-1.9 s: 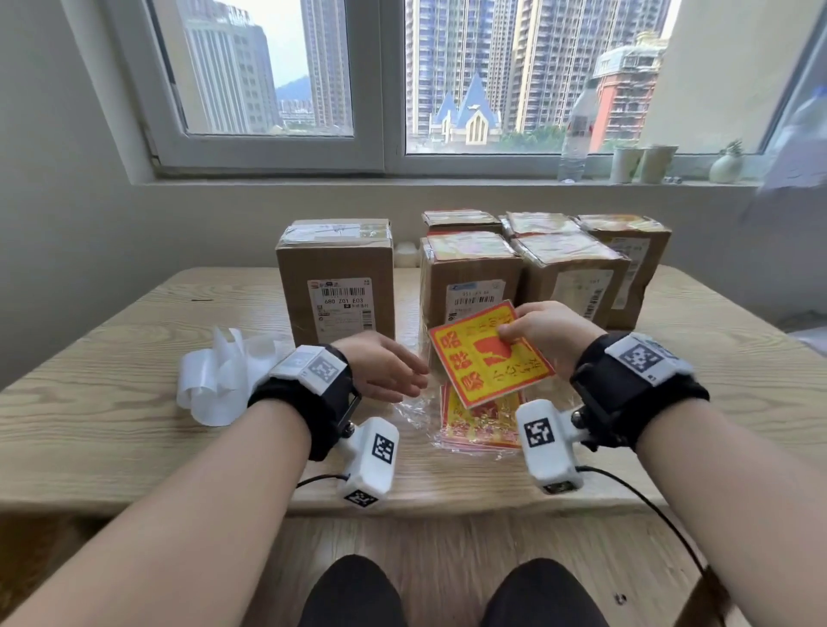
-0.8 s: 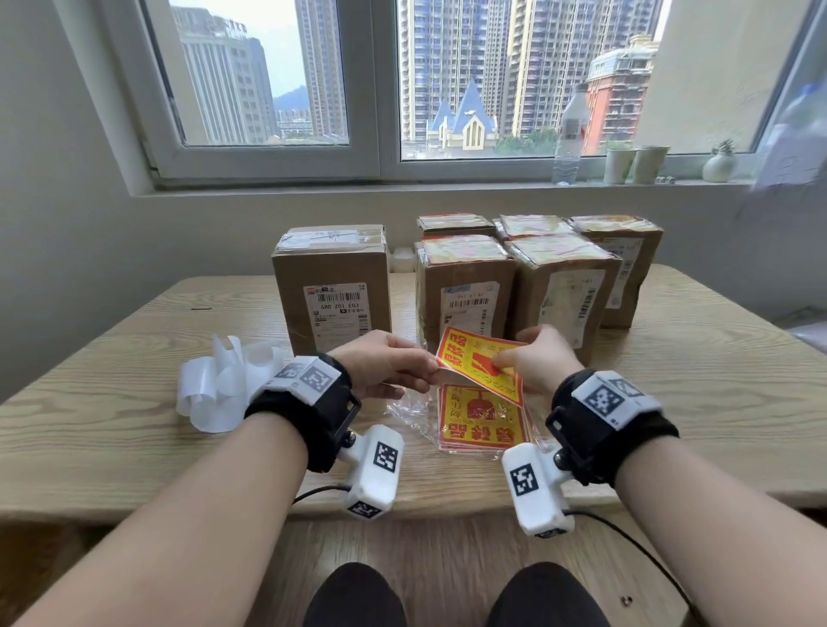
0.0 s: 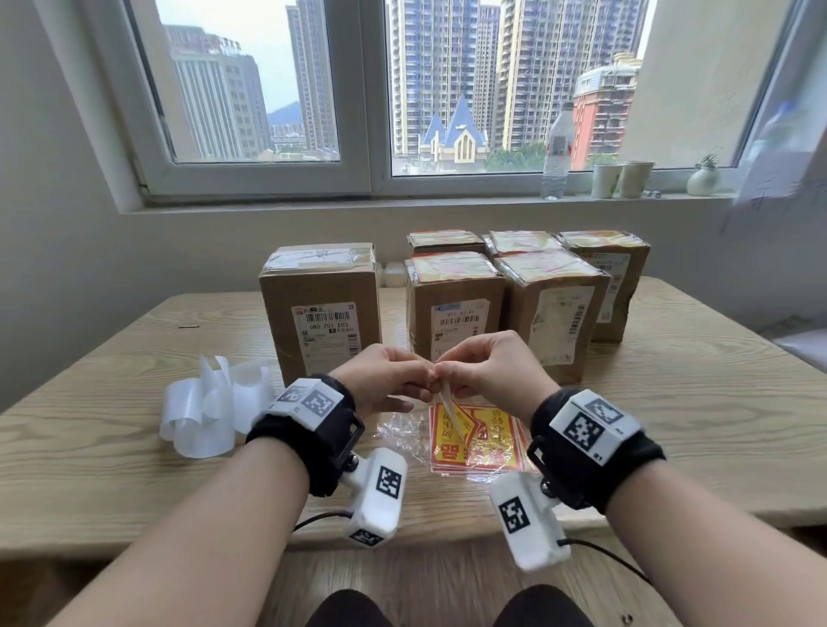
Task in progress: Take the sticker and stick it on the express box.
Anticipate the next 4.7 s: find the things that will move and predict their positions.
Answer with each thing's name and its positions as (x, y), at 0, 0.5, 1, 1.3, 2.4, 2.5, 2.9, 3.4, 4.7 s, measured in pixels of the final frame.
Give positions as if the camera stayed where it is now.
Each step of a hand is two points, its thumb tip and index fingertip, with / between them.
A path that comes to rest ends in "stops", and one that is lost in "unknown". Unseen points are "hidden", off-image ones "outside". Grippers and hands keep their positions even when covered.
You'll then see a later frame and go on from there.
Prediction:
yellow and red fragile sticker: (451, 406) (448, 414) (447, 417) (447, 418) (443, 409) (443, 410) (442, 414) (434, 400) (431, 391)
left hand: (438, 376)/(443, 377) (442, 373)/(441, 382) (438, 375)/(441, 382) (440, 372)/(439, 384) (442, 374)/(444, 377) (443, 374)/(445, 378) (440, 381)/(443, 382) (410, 347)/(412, 352) (414, 327)/(429, 351)
right hand: (434, 367)/(435, 369) (433, 387)/(431, 374) (434, 390)/(431, 375) (436, 392)/(429, 375) (434, 373)/(436, 374) (436, 373)/(437, 375) (434, 372)/(439, 379) (449, 345)/(439, 349) (452, 344)/(451, 346)

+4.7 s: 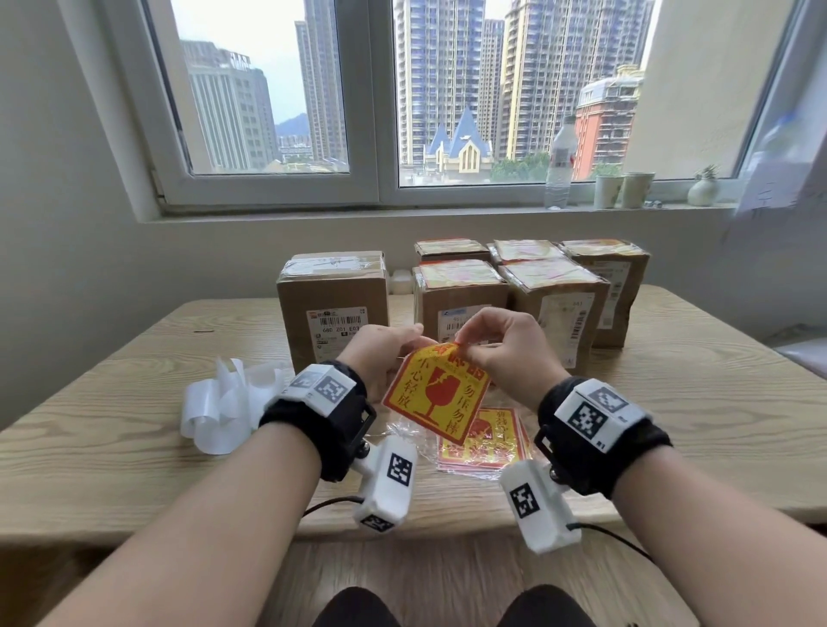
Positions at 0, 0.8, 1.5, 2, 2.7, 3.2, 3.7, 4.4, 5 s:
yellow and red fragile sticker: (438, 390) (411, 266) (366, 273) (362, 260) (344, 235) (333, 196) (329, 217) (335, 257) (337, 263)
white sticker backing sheet: hidden (293, 324) (245, 383) hidden hidden hidden hidden hidden hidden
left hand: (422, 330)/(437, 353) (237, 321)/(244, 340) (234, 331)/(216, 309) (318, 219)/(310, 225) (311, 212)/(309, 214) (294, 200)/(293, 201) (290, 216)/(274, 213) (311, 257)/(300, 251) (318, 256)/(308, 252)
right hand: (459, 346)/(458, 347) (448, 236)/(449, 228) (383, 239)/(377, 222) (374, 224)/(367, 201) (352, 232)/(387, 185) (367, 201)/(387, 181) (368, 223)/(362, 214) (363, 256)/(361, 252) (361, 260)/(358, 258)

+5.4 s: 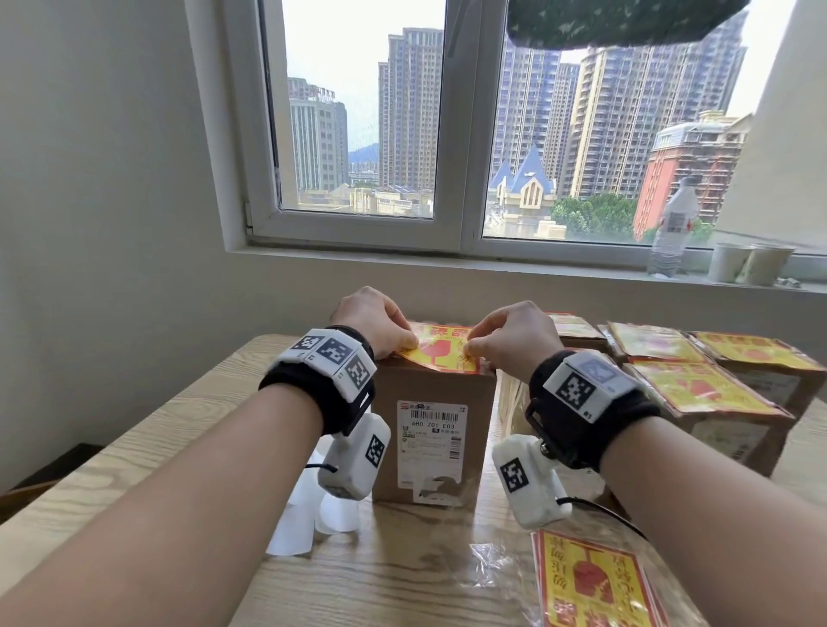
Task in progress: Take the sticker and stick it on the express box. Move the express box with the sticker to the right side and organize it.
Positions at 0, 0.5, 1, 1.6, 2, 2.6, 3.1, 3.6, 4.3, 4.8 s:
yellow and red fragile sticker: (439, 348) (434, 346) (436, 345) (447, 246) (533, 143) outside outside outside (799, 370) (805, 368)
tall cardboard express box: (433, 424) (433, 424) (430, 421) (426, 337) (517, 266) outside outside (811, 448) (778, 450) (781, 448)
left hand: (418, 339)/(411, 337) (387, 338)/(381, 327) (396, 341)/(394, 366) (418, 223)/(386, 259) (551, 104)/(457, 146) outside/(749, 175) outside/(807, 343) (784, 381)/(760, 385) (671, 424)/(677, 363) (669, 428)/(663, 356)
right hand: (464, 346)/(465, 344) (486, 341)/(480, 338) (474, 357)/(481, 389) (473, 300)/(484, 280) (586, 190)/(594, 184) outside outside outside outside outside

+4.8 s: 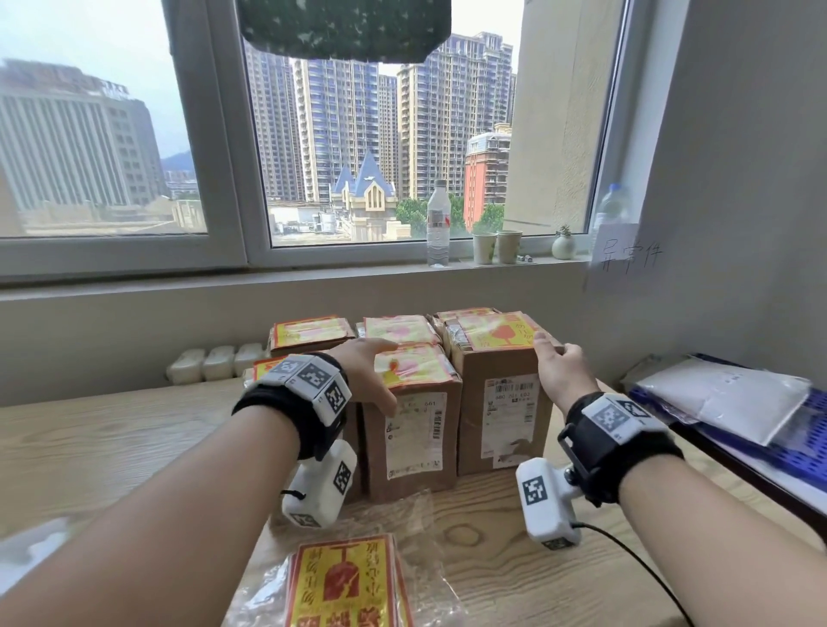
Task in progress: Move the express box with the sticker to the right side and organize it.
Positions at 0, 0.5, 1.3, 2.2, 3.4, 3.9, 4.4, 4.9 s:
tall cardboard express box: (499, 397) (509, 384) stops
clear plastic bag of stickers: (344, 584) (344, 584) (344, 584) (273, 585) (75, 472) (51, 433) (125, 395) (199, 473)
left hand: (394, 411)/(396, 344) (306, 391)/(306, 396) (266, 532)/(240, 528) (176, 501)/(200, 470) (14, 391)/(33, 366) (5, 428)/outside (63, 410)/(70, 405) (153, 456)/(147, 465)
right hand: (541, 333)/(560, 348) (493, 429)/(490, 438) (379, 533)/(405, 542) (243, 524)/(249, 442) (124, 446)/(121, 298) (52, 414)/(101, 395) (203, 298)/(207, 288) (236, 339)/(227, 344)

